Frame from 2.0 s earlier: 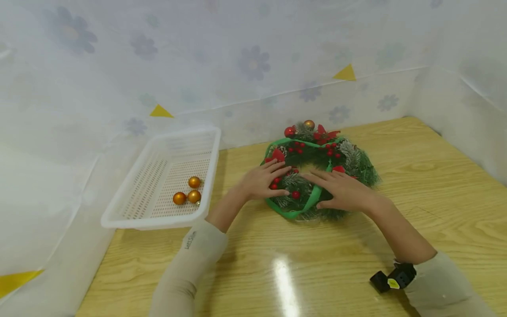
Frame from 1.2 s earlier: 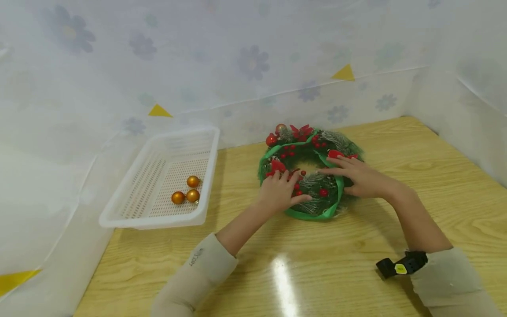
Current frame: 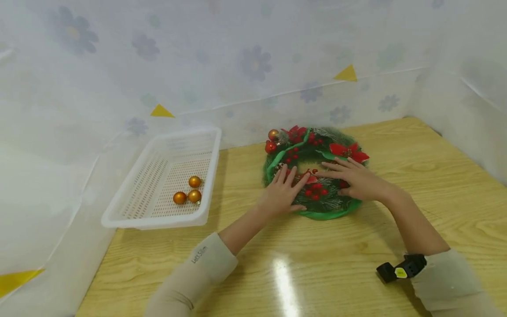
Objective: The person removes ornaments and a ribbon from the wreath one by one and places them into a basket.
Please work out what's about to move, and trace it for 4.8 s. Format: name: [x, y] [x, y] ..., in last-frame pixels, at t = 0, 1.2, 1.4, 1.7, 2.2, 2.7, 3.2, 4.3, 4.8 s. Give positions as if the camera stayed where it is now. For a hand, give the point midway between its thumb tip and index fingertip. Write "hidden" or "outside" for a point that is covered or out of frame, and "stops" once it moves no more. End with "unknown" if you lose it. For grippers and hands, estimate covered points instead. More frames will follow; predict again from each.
red ball ornament: [270, 147] [270, 155] [271, 158] [275, 165] [278, 168] [278, 168] [278, 168] [277, 156] [275, 147]
gold ball ornament: [273, 135] [268, 142] [266, 145] [263, 154] [263, 157] hidden hidden hidden hidden
green ribbon: [330, 216] [337, 216] [340, 215] [348, 211] stops
left hand: [310, 193] [304, 185] [307, 186] [321, 188] [317, 181] [282, 168] [282, 169] [281, 157] [280, 147]
right hand: [330, 184] [320, 189] [323, 189] [334, 187] [337, 186] [329, 181] stops

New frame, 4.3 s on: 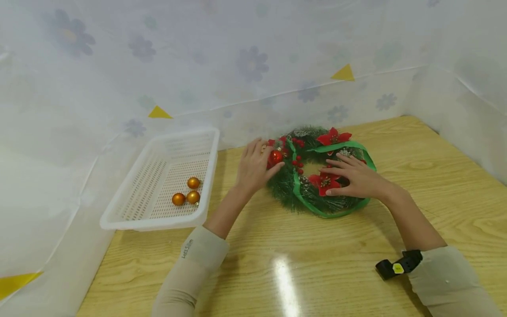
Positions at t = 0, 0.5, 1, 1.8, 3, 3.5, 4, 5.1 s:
red ball ornament: [276, 157] [273, 147] [244, 142] [191, 150] [177, 185] [179, 188] [178, 189] [185, 189]
left hand: [280, 157] [278, 147] [249, 143] [195, 151] [180, 186] [182, 189] [181, 191] [192, 163]

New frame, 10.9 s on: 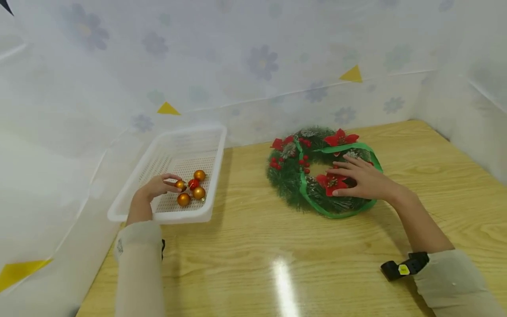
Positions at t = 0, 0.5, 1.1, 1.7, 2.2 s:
left hand: [184, 184] [186, 189] [185, 182] [207, 148] [273, 153]

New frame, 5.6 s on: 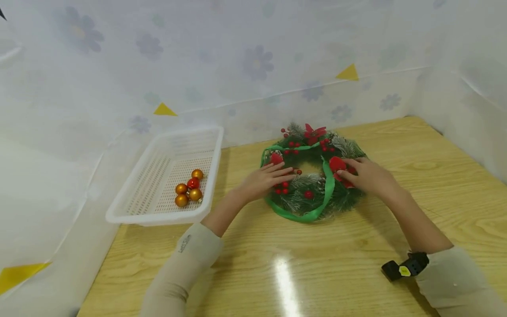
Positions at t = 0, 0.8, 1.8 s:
green ribbon: [288, 216] [283, 213] [278, 209]
left hand: [286, 179] [263, 170] [254, 182]
right hand: [342, 165] [344, 160] [351, 159]

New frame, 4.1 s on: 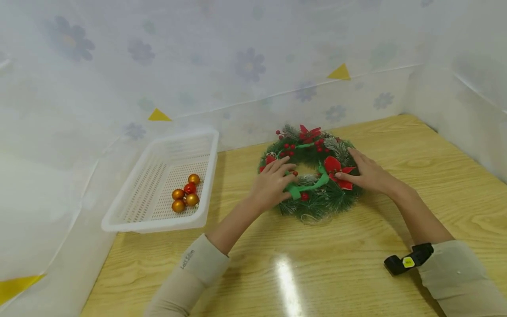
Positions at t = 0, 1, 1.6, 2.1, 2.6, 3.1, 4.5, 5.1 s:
green ribbon: [295, 190] [291, 190] [285, 179] [285, 174] [279, 167] [250, 144] [282, 181] [279, 178]
left hand: [296, 189] [287, 189] [278, 175] [277, 166] [271, 160] [248, 137] [278, 178] [271, 173]

